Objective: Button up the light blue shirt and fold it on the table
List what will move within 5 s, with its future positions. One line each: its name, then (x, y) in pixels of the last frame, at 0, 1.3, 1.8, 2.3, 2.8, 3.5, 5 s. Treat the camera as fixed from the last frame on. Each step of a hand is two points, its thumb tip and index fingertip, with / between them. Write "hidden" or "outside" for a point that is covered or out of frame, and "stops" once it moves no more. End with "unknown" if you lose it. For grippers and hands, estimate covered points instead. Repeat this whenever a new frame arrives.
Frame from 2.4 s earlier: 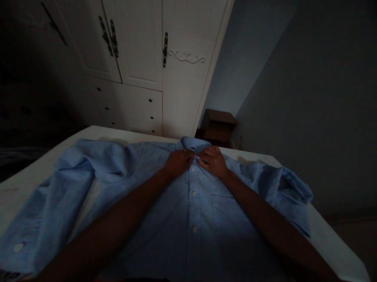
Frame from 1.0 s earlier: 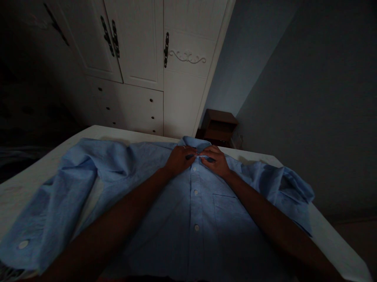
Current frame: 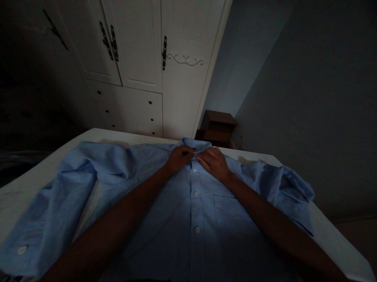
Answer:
left hand: (193, 153)/(194, 155) (193, 156)/(196, 153) (196, 160)/(194, 157) (193, 160)/(194, 157) (193, 157)/(195, 157) (194, 158)/(194, 158) (185, 149)/(188, 148)

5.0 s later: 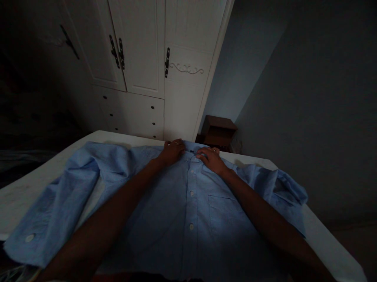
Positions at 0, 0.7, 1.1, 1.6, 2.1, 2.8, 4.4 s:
light blue button-up shirt: (189, 206) (188, 202) (188, 203) (187, 205) (188, 205) (188, 204) (178, 203)
left hand: (183, 151)/(186, 151) (180, 141)/(181, 143) (171, 137)/(167, 141) (152, 148)/(155, 148) (157, 147)/(157, 148) (153, 142)/(155, 141) (220, 156)/(216, 148)
right hand: (196, 155)/(195, 155) (203, 146)/(205, 147) (204, 142)/(206, 145) (221, 156)/(223, 158) (213, 149)/(213, 152) (208, 146)/(206, 148) (292, 195)/(286, 181)

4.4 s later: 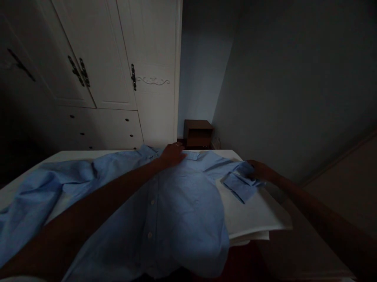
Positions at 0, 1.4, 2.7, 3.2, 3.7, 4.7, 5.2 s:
light blue button-up shirt: (153, 205) (148, 209) (154, 214) (154, 210) (157, 211) (157, 212) (153, 214)
left hand: (185, 154)/(183, 149) (204, 182)/(199, 166) outside outside outside outside outside
right hand: (246, 175)/(243, 165) (302, 207)/(294, 203) (138, 188)/(139, 176) (96, 187)/(112, 181) (66, 206)/(75, 186) (79, 192)/(80, 182) (79, 191)/(80, 181)

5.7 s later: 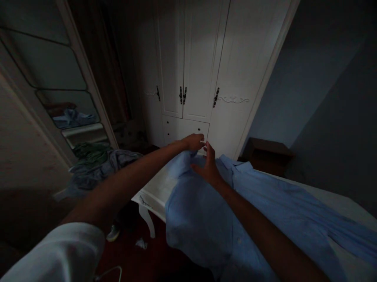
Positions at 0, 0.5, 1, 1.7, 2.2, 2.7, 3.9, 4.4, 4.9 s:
left hand: (205, 145)/(203, 143) (193, 141)/(193, 139) (185, 161)/(185, 148) (179, 175)/(187, 169) (183, 177)/(191, 168) (177, 181)/(188, 179) (191, 170)/(178, 173) (189, 169)/(184, 173) (179, 176)/(179, 180)
right hand: (192, 164)/(203, 143) (188, 178)/(193, 154) (233, 148)/(226, 141) unknown

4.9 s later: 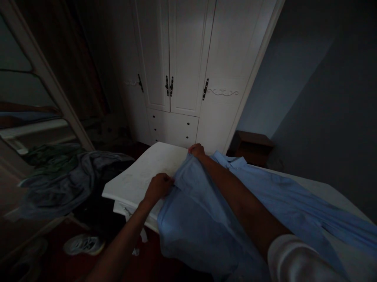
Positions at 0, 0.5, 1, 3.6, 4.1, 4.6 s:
light blue button-up shirt: (233, 215) (231, 214) (236, 215) (226, 208) (233, 215) (227, 210)
left hand: (172, 180)/(172, 184) (170, 178)/(167, 173) (193, 176)/(187, 168) (207, 170)/(205, 163) (195, 171)/(192, 165) (198, 178)/(192, 163)
right hand: (189, 152)/(187, 152) (208, 160)/(207, 156) (266, 225)/(258, 213) unknown

